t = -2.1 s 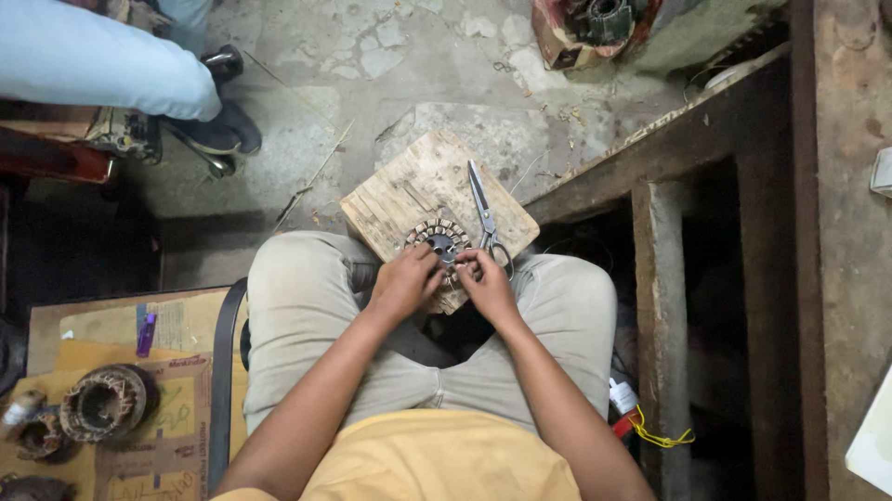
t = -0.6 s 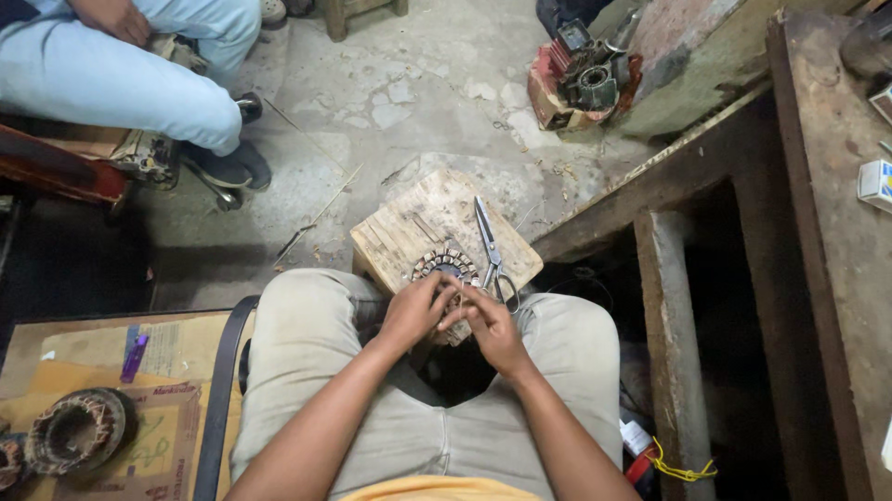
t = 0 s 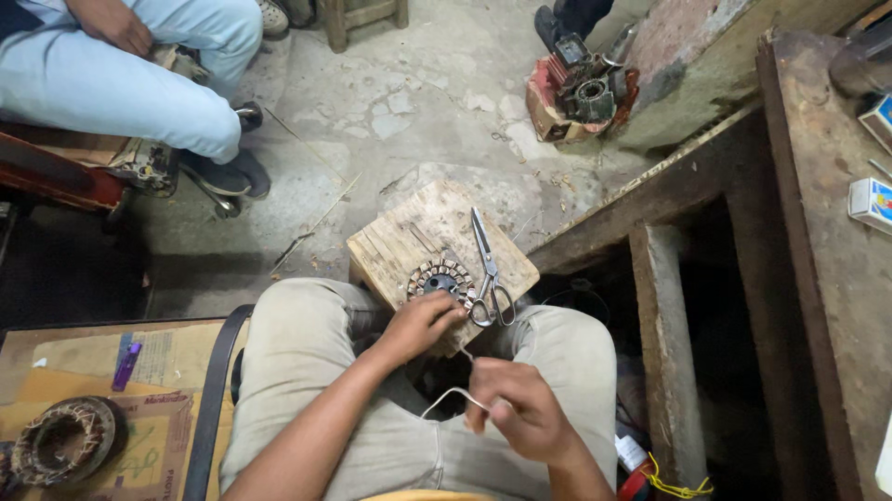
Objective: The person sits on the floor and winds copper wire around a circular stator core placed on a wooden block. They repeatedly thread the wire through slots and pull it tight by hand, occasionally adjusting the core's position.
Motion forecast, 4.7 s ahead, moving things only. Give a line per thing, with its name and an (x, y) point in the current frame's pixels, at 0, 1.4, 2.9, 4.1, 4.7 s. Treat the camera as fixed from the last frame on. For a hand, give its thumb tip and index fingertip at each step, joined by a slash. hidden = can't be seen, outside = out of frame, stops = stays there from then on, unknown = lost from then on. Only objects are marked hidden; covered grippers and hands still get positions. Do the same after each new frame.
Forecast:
thin white winding thread: (457, 391) (437, 302) (429, 387) stops
left hand: (461, 315)/(459, 312) (443, 302)/(435, 297) (444, 307)/(435, 300) (447, 305)/(439, 295) (432, 293)/(434, 286)
right hand: (496, 411)/(476, 419) (442, 264)/(446, 264) (453, 298)/(454, 294) (451, 293)/(454, 289) (438, 314)/(445, 302)

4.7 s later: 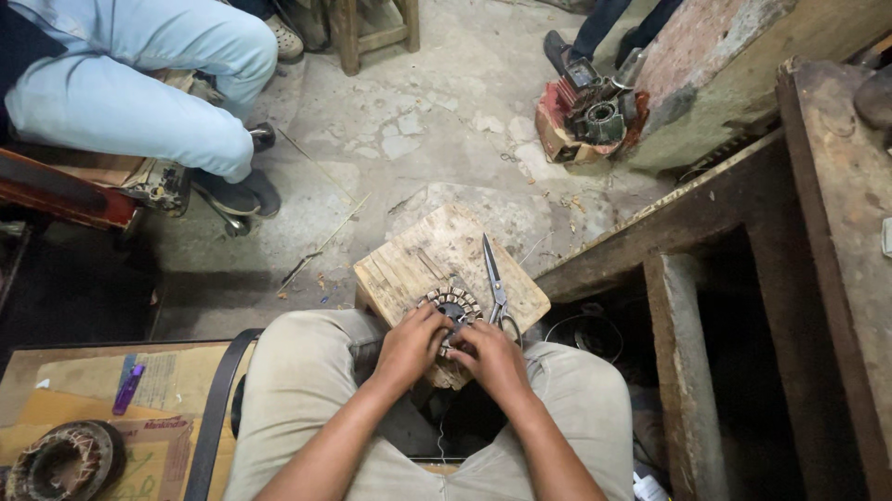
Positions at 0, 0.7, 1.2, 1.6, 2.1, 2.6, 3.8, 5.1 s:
thin white winding thread: (440, 434) (442, 432) (440, 436) (448, 418) (593, 313) (473, 422) (461, 333) (456, 336)
left hand: (444, 332)/(447, 324) (444, 334)/(446, 327) (434, 325)/(441, 318) (435, 326)/(440, 320) (449, 348)/(451, 328) (437, 324)/(431, 311) (445, 346)/(448, 327) (445, 346)/(439, 330)
right hand: (450, 355)/(458, 341) (454, 341)/(459, 346) (450, 362)/(456, 345) (470, 324)/(461, 342) (598, 477)/(536, 417) (507, 384)/(507, 378) (473, 319)/(474, 313) (466, 322)/(466, 315)

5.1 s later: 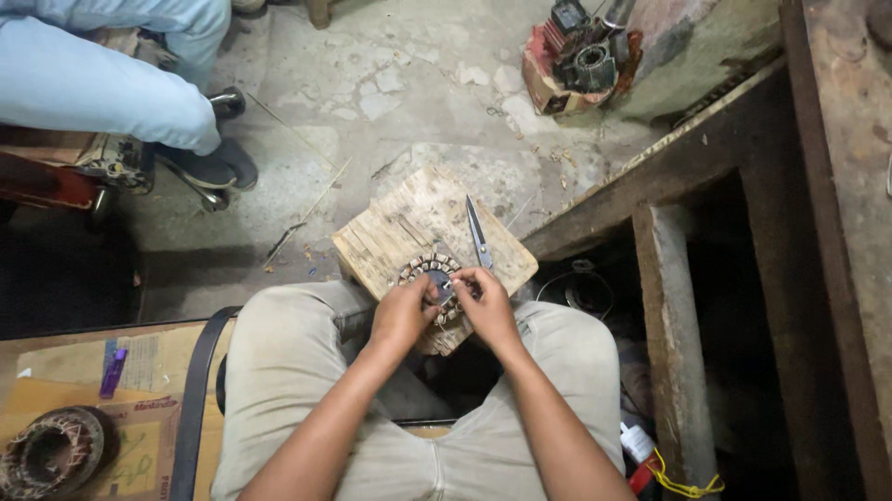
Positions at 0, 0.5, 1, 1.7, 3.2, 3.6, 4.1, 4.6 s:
thin white winding thread: (446, 299) (450, 295) (453, 299) (454, 316) (399, 428) (425, 328) (440, 310) (443, 310)
left hand: (435, 309)/(429, 294) (444, 310)/(439, 289) (437, 304)/(439, 295) (445, 306)/(438, 304) (428, 413)/(439, 412) (414, 360)/(422, 368) (431, 310)/(424, 296) (439, 308)/(435, 311)
right hand: (456, 284)/(456, 278) (457, 284)/(457, 277) (457, 286)/(457, 280) (457, 287)/(458, 282) (453, 295)/(472, 277) (442, 308)/(441, 300) (458, 276)/(456, 275) (450, 299)/(448, 286)

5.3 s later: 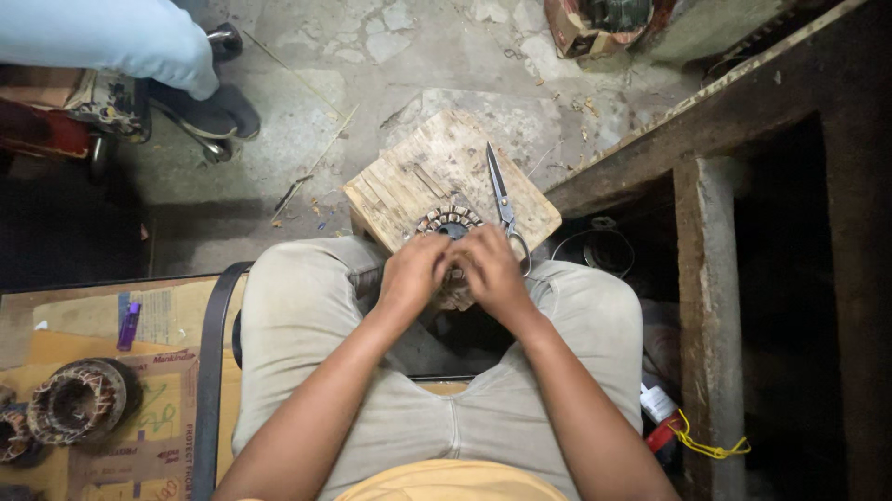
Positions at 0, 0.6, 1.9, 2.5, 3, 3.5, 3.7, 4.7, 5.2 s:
thin white winding thread: (452, 276) (456, 252) (452, 290) (454, 286) (456, 280) (458, 274) (455, 290) (455, 271) (465, 258)
left hand: (447, 256)/(444, 250) (442, 240)/(449, 233) (427, 320)/(429, 325) (451, 272)/(445, 255) (444, 252)/(447, 251) (456, 273)/(443, 254) (454, 268)/(447, 264) (445, 223)/(450, 219) (470, 265)/(468, 255)
right hand: (461, 259)/(455, 250) (495, 232)/(489, 230) (468, 269)/(465, 261) (482, 229)/(480, 223) (461, 271)/(458, 256) (480, 240)/(477, 230) (472, 254)/(467, 238) (469, 256)/(470, 234) (488, 252)/(486, 249)

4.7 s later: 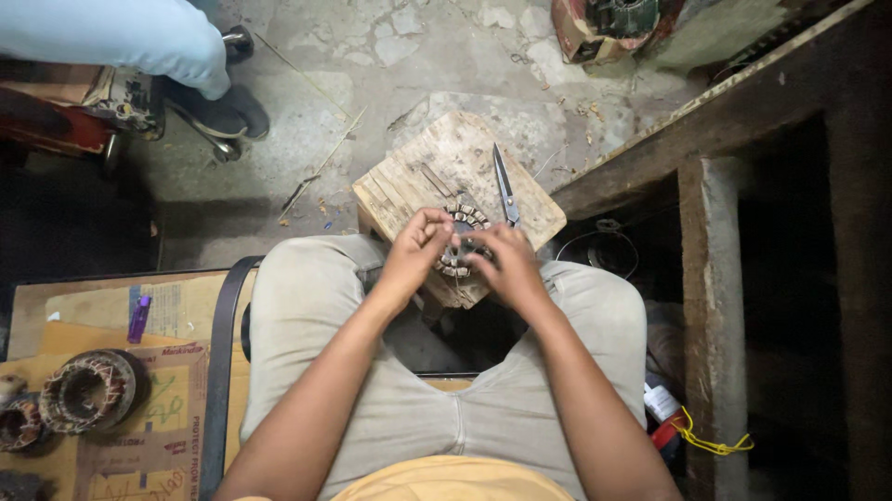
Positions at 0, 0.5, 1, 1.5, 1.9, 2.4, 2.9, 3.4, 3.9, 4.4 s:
thin white winding thread: (457, 271) (468, 258) (437, 253) (464, 340) (443, 307) (452, 291) (453, 268) (459, 261) stops
left hand: (448, 225)/(453, 221) (473, 266)/(470, 256) (401, 235)/(408, 227) (445, 391)/(443, 388) (423, 338)/(425, 331) (462, 342)/(436, 328) (450, 259)/(439, 255) (458, 267)/(449, 257) stops
right hand: (472, 257)/(472, 236) (491, 251)/(490, 248) (477, 242)/(473, 243) (485, 329)/(482, 315) (458, 264)/(455, 257) (452, 260)/(452, 254) (471, 243)/(468, 234) (466, 250)/(465, 241) stops

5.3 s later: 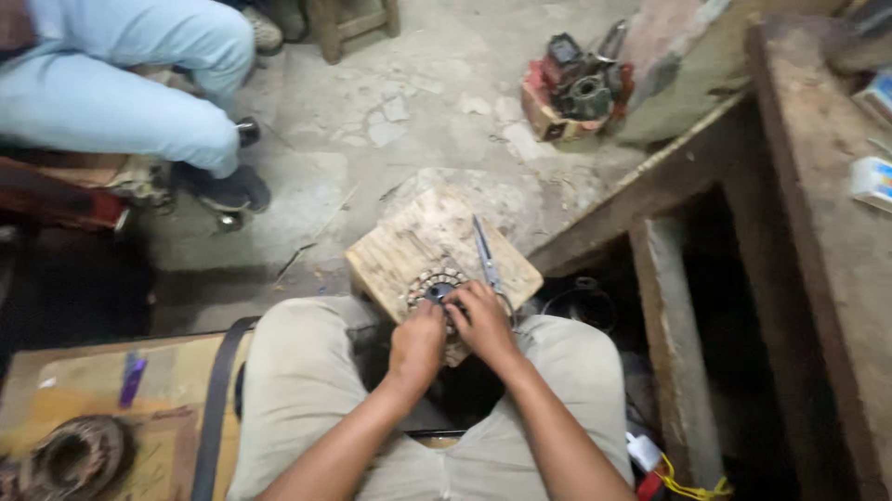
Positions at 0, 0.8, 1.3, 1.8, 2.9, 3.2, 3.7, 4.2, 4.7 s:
thin white winding thread: hidden (449, 323) (454, 335) (459, 309) (442, 399) (440, 383) (453, 356) stops
left hand: (436, 321)/(435, 318) (447, 308)/(447, 329) (449, 303)/(467, 339) (460, 310)/(449, 278) (429, 411)/(428, 409) (415, 404)/(427, 401) (453, 377)/(455, 368) (449, 322)/(434, 310) (453, 322)/(439, 316)
right hand: (449, 309)/(449, 301) (455, 328)/(455, 318) (462, 307)/(467, 299) (480, 307)/(476, 274) (453, 404)/(459, 404) (461, 392)/(452, 389) (472, 387)/(468, 383) (448, 398)/(458, 390) (442, 400)/(448, 391)

